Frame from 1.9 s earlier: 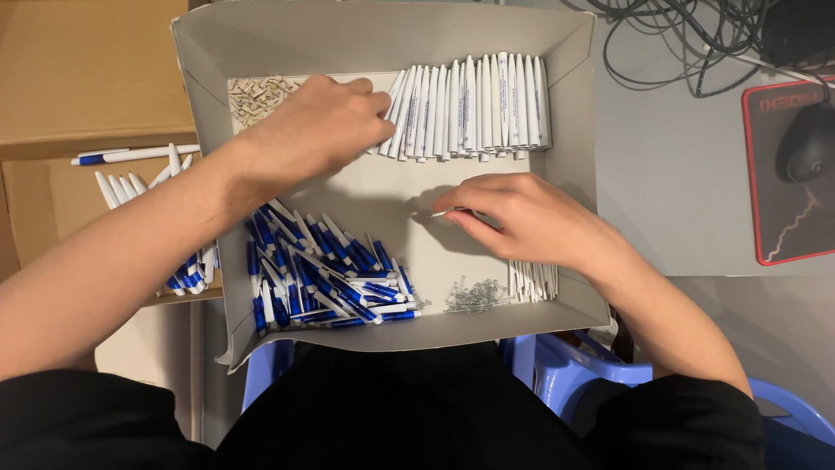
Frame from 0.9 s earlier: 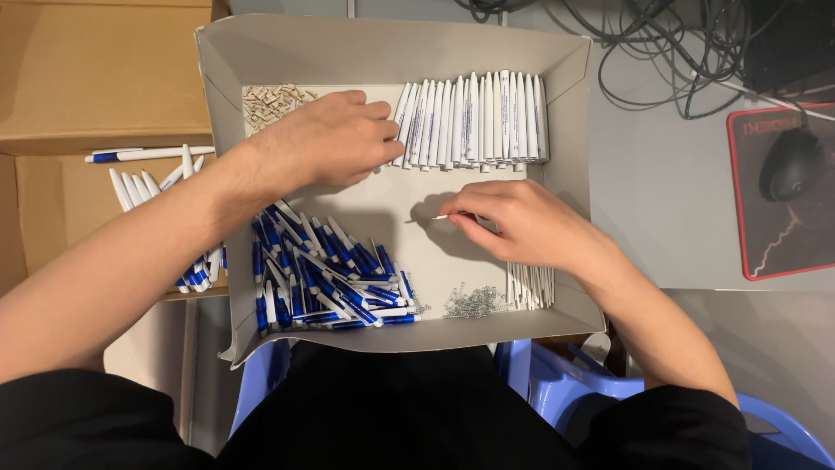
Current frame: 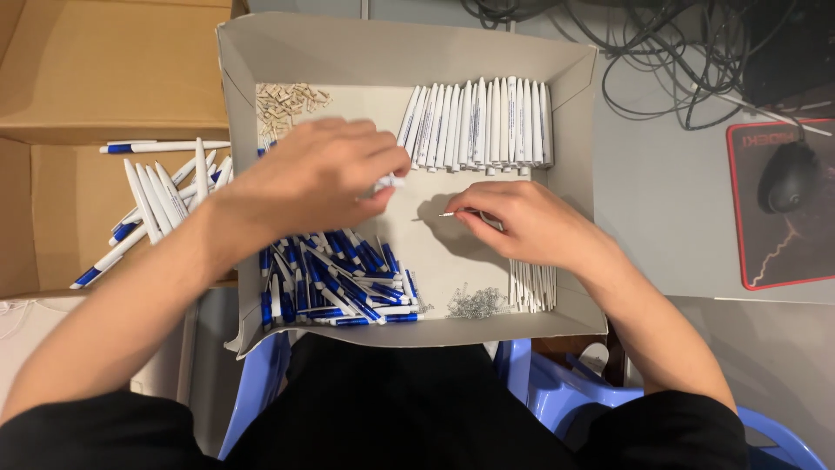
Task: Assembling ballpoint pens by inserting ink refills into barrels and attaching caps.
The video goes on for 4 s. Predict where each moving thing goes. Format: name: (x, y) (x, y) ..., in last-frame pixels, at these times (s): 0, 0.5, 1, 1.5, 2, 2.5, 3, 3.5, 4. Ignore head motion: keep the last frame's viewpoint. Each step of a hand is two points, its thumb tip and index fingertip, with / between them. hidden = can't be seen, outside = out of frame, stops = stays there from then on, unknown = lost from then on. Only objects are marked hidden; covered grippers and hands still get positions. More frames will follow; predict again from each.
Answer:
white pen barrel: (388, 183) (416, 207) (419, 211) (419, 216) (424, 220) (431, 240) (450, 237) (448, 233) (449, 229)
left hand: (395, 184)/(407, 176) (416, 214)/(417, 203) (411, 217)/(421, 208) (413, 220)/(420, 210) (416, 222)/(426, 213) (426, 245)/(436, 238) (307, 93)/(299, 96) (278, 111)/(300, 121) (358, 107)/(357, 104)
right hand: (463, 217)/(450, 215) (460, 221)/(449, 217) (454, 211)/(442, 212) (452, 212)/(440, 207) (455, 219)/(438, 207) (444, 246)/(451, 244) (456, 248)/(450, 240) (461, 246)/(470, 247) (460, 245)/(476, 242)

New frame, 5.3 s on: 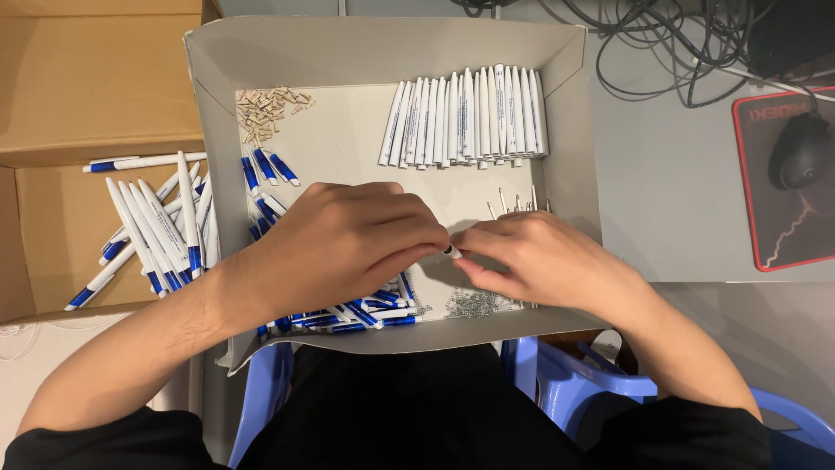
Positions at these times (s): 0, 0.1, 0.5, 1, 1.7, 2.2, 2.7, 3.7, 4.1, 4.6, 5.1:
white pen barrel: (454, 252) (454, 254) (452, 255) (452, 258) (471, 236) (469, 233) (464, 235) (488, 263) (436, 273) (434, 247) (432, 251)
small beige plastic click insert: (447, 248) (448, 250) (449, 254) (450, 259) (471, 234) (470, 225) (463, 229) (493, 255) (436, 270) (432, 244) hidden
blue and white pen cap: hidden hidden hidden hidden hidden hidden hidden (379, 219) (396, 298) (398, 236) (404, 233)
left hand: (435, 246)/(440, 242) (435, 249)/(441, 245) (435, 253)/(441, 246) (440, 258)/(471, 243) (372, 252)/(376, 248) (376, 252)/(377, 256) (378, 254)/(376, 258) (373, 227)/(383, 214) (396, 303)/(394, 281) (406, 247)/(398, 226) (411, 245)/(402, 222)
right hand: (460, 263)/(463, 253) (459, 266)/(461, 254) (457, 265)/(463, 254) (462, 266)/(458, 250) (471, 245)/(463, 245) (473, 242)/(469, 244) (468, 244)/(466, 245) (481, 280)/(484, 267) (437, 283)/(431, 274) (435, 262)/(440, 255) (434, 261)/(434, 246)

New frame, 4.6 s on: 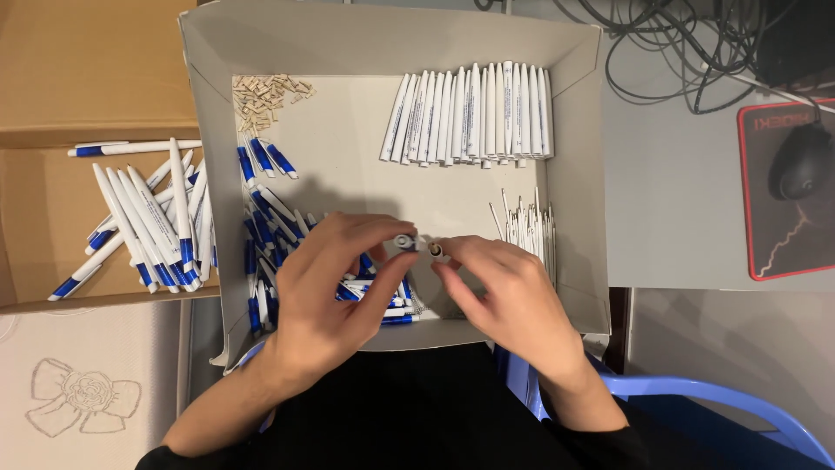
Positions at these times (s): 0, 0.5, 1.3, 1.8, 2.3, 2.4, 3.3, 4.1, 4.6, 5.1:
blue and white pen cap: (406, 243) (412, 239) (383, 254) (383, 251) (382, 250) (384, 250) (381, 253) (389, 251) stops
left hand: (413, 254)/(406, 232) (418, 252)/(410, 228) (390, 265)/(398, 234) (386, 263)/(399, 237) (382, 260)/(399, 235) (383, 260)/(399, 238) (382, 265)/(396, 241) (385, 261)/(400, 235) (387, 266)/(402, 241) (391, 264)/(402, 239)
right hand: (439, 266)/(444, 259) (438, 266)/(438, 249) (464, 266)/(455, 237) (467, 256)/(455, 240) (471, 250)/(456, 232) (470, 252)/(454, 230) (461, 263)/(455, 246) (473, 249)/(465, 240) (472, 247)/(456, 238) (471, 253)/(462, 242)

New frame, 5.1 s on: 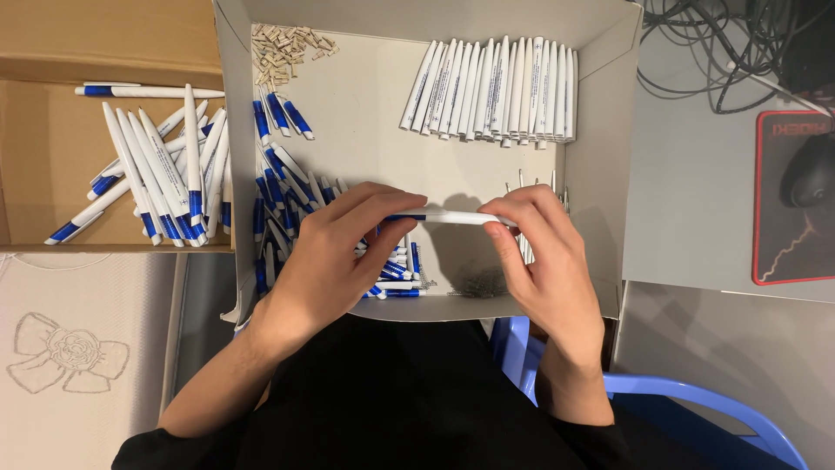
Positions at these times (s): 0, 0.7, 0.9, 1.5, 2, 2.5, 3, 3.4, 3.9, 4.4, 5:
right hand: (493, 223)/(484, 212) (496, 222)/(483, 212) (482, 235)/(480, 205) (484, 228)/(486, 219) (481, 230)/(481, 218) (476, 229)/(481, 219) (478, 230)/(479, 216) (473, 231)/(478, 207) (472, 229)/(480, 207) (471, 229)/(479, 213) (478, 226)/(481, 218)

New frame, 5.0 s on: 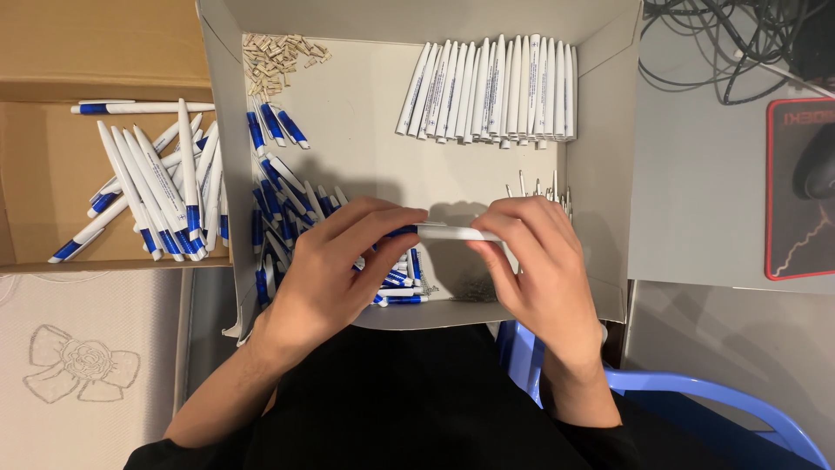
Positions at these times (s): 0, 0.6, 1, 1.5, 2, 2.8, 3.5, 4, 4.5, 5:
white pen barrel: (461, 234) (456, 234) (456, 236) (433, 267) (71, 106) (155, 159) (167, 135) stops
blue and white pen cap: (403, 230) (403, 232) (405, 238) (295, 277) (6, 166) (89, 209) (95, 183) stops
thin white ink refill: hidden hidden hidden hidden hidden hidden hidden hidden (520, 229) (506, 202)
left hand: (410, 242)/(424, 216) (408, 239)/(425, 217) (412, 249)/(424, 221) (332, 284)/(320, 267) (1, 173)/(15, 141) (118, 200)/(95, 202) (349, 212)/(343, 221) (489, 188)/(490, 194) (492, 178)/(490, 190) (483, 169)/(484, 167)
right hand: (474, 235)/(477, 226) (475, 237)/(473, 233) (472, 237)/(475, 233) (473, 238)/(475, 197) (465, 242)/(460, 225) (464, 246)/(458, 228) (512, 212)/(496, 208) (594, 204)/(575, 173) (566, 200)/(554, 184) (521, 216)/(514, 216)

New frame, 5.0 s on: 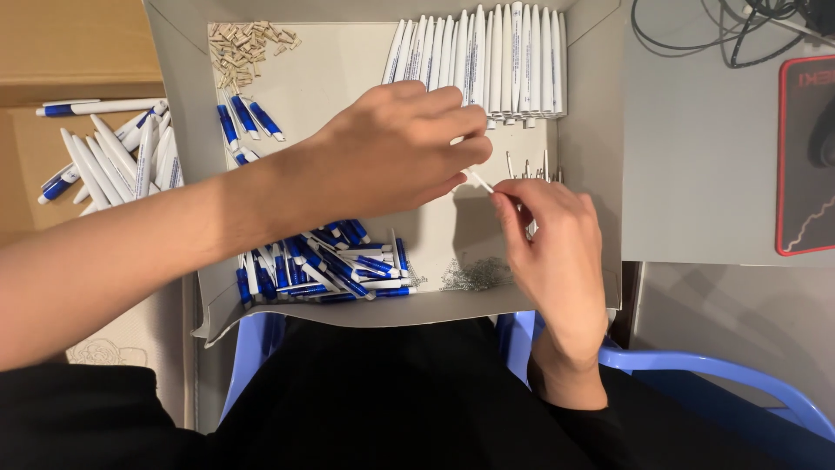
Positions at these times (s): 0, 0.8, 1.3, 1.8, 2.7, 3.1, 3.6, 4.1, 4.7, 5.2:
thin white ink refill: (485, 185) (488, 191) (487, 190) (494, 191) (446, 236) (446, 234) (448, 234) (448, 236) (444, 241) (442, 251)
small metal spring: hidden hidden hidden (436, 212) (401, 234) (404, 233) (411, 232) (411, 234) (427, 239) (432, 252)
left hand: (460, 151)/(458, 149) (391, 236)/(382, 254) (391, 240)/(387, 255) (403, 202)/(429, 199) (388, 233)/(390, 230) (389, 236)/(390, 231) (394, 234)/(395, 232) (394, 235)/(398, 232) (406, 251)/(415, 233) (425, 256)/(404, 261)
right hand: (503, 199)/(496, 200) (494, 201)/(494, 204) (493, 201)/(494, 204) (504, 202)/(495, 202) (460, 236)/(453, 233) (461, 235)/(457, 235) (461, 236)/(455, 234) (457, 237)/(455, 236) (452, 243)/(448, 238) (457, 244)/(454, 247)

